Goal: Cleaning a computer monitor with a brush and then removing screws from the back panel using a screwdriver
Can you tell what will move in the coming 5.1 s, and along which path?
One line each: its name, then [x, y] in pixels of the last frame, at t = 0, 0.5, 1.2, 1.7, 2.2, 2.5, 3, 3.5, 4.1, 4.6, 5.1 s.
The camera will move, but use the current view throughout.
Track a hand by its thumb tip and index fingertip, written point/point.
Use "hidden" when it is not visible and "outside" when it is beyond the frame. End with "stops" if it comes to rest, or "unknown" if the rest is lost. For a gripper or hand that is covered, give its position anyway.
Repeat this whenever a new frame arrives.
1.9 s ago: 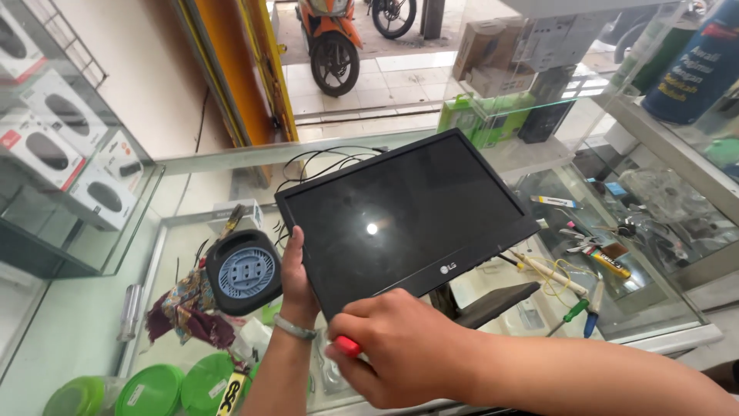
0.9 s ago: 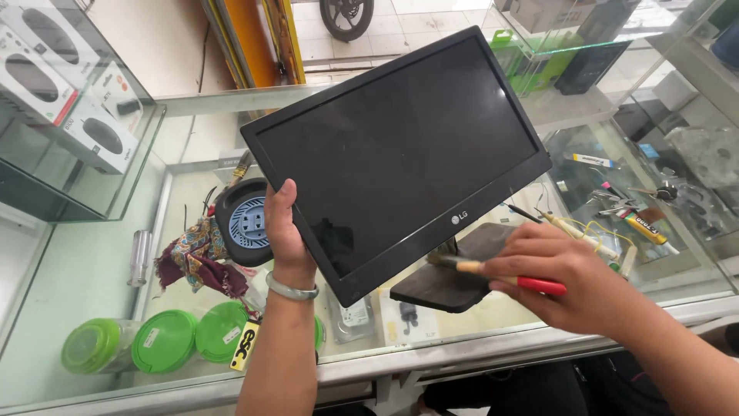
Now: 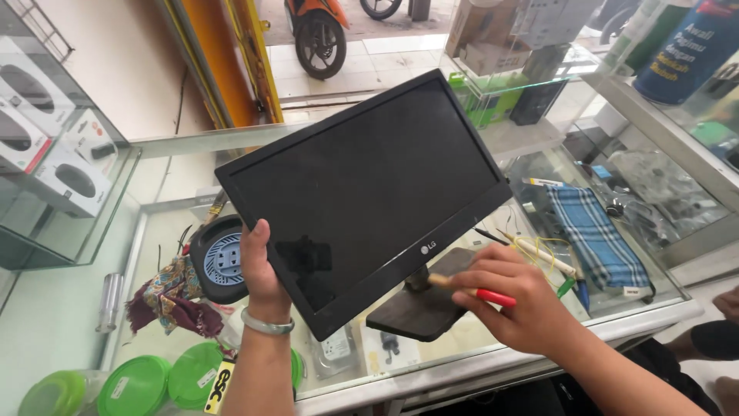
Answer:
black LG monitor with stand: [364, 202] [365, 187] [395, 227] [415, 245] [516, 246] [469, 244] [459, 233] [420, 226] [384, 237] [380, 251] [367, 256]
paintbrush with red-tipped wooden handle: [462, 289] [597, 296] [509, 279] [537, 274] stops
green-handled screwdriver: [563, 289] [563, 289] [563, 289] [563, 289] [563, 289] [563, 289] [563, 289] [563, 289] [563, 289] [563, 289] [556, 304]
left hand: [262, 223]/[266, 194] [255, 215]/[253, 195] [252, 276]/[247, 228] [350, 391]/[324, 357] outside/[537, 377] [424, 314]/[414, 280] [369, 186]/[349, 164] [283, 224]/[288, 242] [278, 236]/[289, 211] [278, 240]/[290, 211] [269, 241]/[277, 220]
right hand: [454, 298]/[452, 289] [609, 303]/[601, 291] [493, 313]/[491, 286] [491, 355]/[498, 315] unknown

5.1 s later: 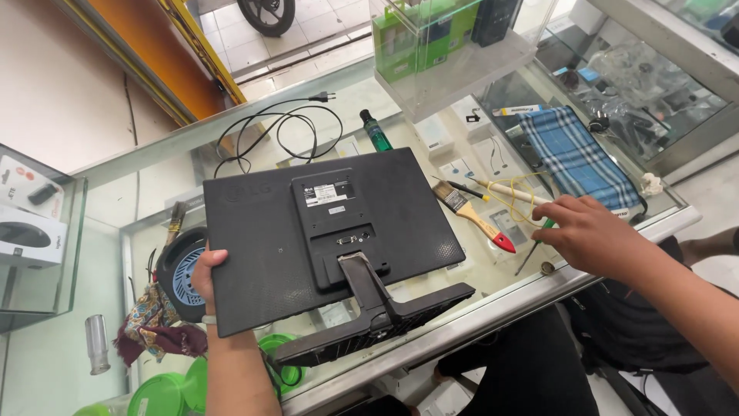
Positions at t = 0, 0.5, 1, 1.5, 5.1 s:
black LG monitor with stand: [333, 239] [334, 238] [341, 235] [324, 227] [357, 222]
green-handled screwdriver: [536, 244] [493, 221] [380, 229] [367, 241] [544, 116]
left hand: [224, 253]/[228, 228] [223, 257]/[243, 213] [223, 261]/[226, 223] [206, 276]/[201, 224] outside
right hand: [559, 239]/[533, 236] [519, 232]/[504, 217] [406, 231]/[400, 227] [398, 249]/[397, 245] [541, 146]/[525, 152]

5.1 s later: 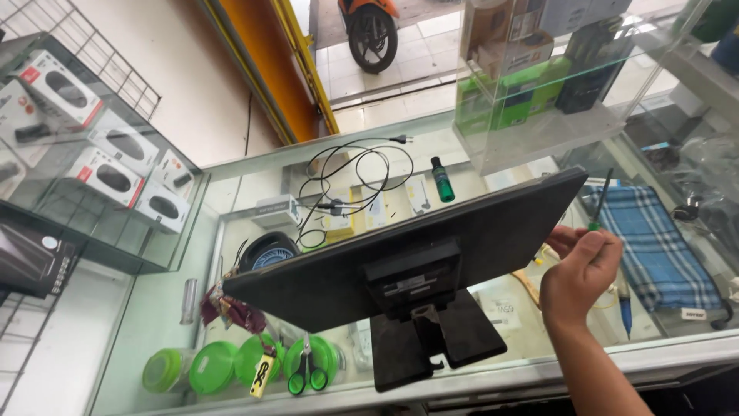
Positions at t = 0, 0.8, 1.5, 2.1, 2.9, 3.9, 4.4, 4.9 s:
black LG monitor with stand: [410, 263] [417, 241] [407, 249] [407, 251] stops
green-handled screwdriver: [599, 210] [561, 201] [469, 252] [448, 255] [446, 259] [446, 258] [444, 255] [442, 251]
left hand: outside/[211, 385] [292, 225]/[307, 223] [311, 237]/[324, 230] [312, 237]/[324, 233] [311, 237]/[324, 232] [313, 234]/[324, 239] [318, 234]/[328, 239] [319, 237]/[329, 235]
right hand: [600, 234]/[584, 236] [564, 222]/[568, 221] [466, 256]/[469, 254] [441, 261]/[446, 255] [438, 265]/[443, 257] [434, 259]/[452, 260] [440, 249]/[436, 238] [436, 257]/[441, 246]

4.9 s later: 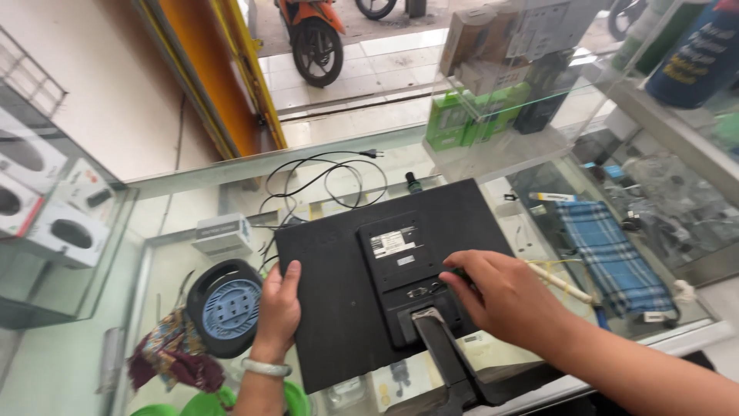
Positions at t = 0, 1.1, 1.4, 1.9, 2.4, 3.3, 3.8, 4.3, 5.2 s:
green-handled screwdriver: [453, 274] [442, 267] [440, 280] [442, 282] [445, 284] [441, 290] [438, 291] [441, 289] [445, 285]
right hand: [447, 280]/[450, 268] [448, 282]/[435, 259] [449, 274]/[442, 248] [438, 282]/[431, 265] [453, 277]/[444, 262] [441, 290]/[443, 285] [434, 295]/[430, 280] [448, 282]/[439, 268] [442, 293]/[442, 274]

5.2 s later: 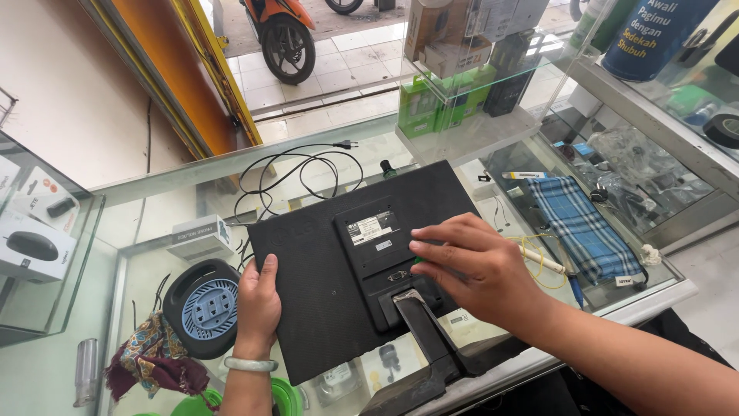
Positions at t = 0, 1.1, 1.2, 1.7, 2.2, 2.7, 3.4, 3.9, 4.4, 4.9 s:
right hand: [414, 269]/[412, 250] [425, 252]/[420, 241] [425, 253]/[420, 242] [428, 250]/[427, 250] [436, 246]/[421, 238] [427, 250]/[414, 250] [428, 249]/[408, 241] [427, 256]/[402, 236] [413, 264]/[430, 249] [428, 252]/[426, 209]

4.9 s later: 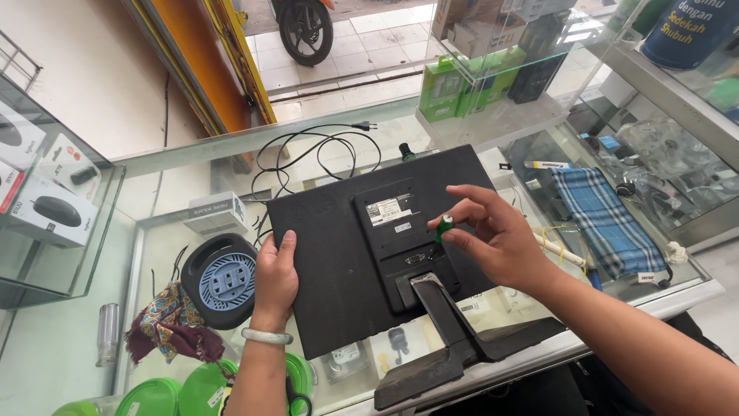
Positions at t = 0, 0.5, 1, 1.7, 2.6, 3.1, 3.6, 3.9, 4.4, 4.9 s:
black LG monitor with stand: [393, 247] [393, 247] [393, 248] [389, 250] [379, 257] [391, 264] [392, 266] [388, 264] [391, 265] [401, 254]
green-handled screwdriver: [441, 232] [450, 234] [466, 221] [544, 180] [552, 211] hidden hidden hidden [569, 201] [545, 242]
right hand: [446, 236]/[448, 192] [448, 239]/[449, 219] [474, 216]/[476, 194] [570, 171]/[590, 155] [561, 216]/[564, 211] [565, 234]/[513, 206] [565, 236]/[508, 208] [564, 234]/[508, 206] [580, 214]/[553, 172] [526, 250]/[526, 237]

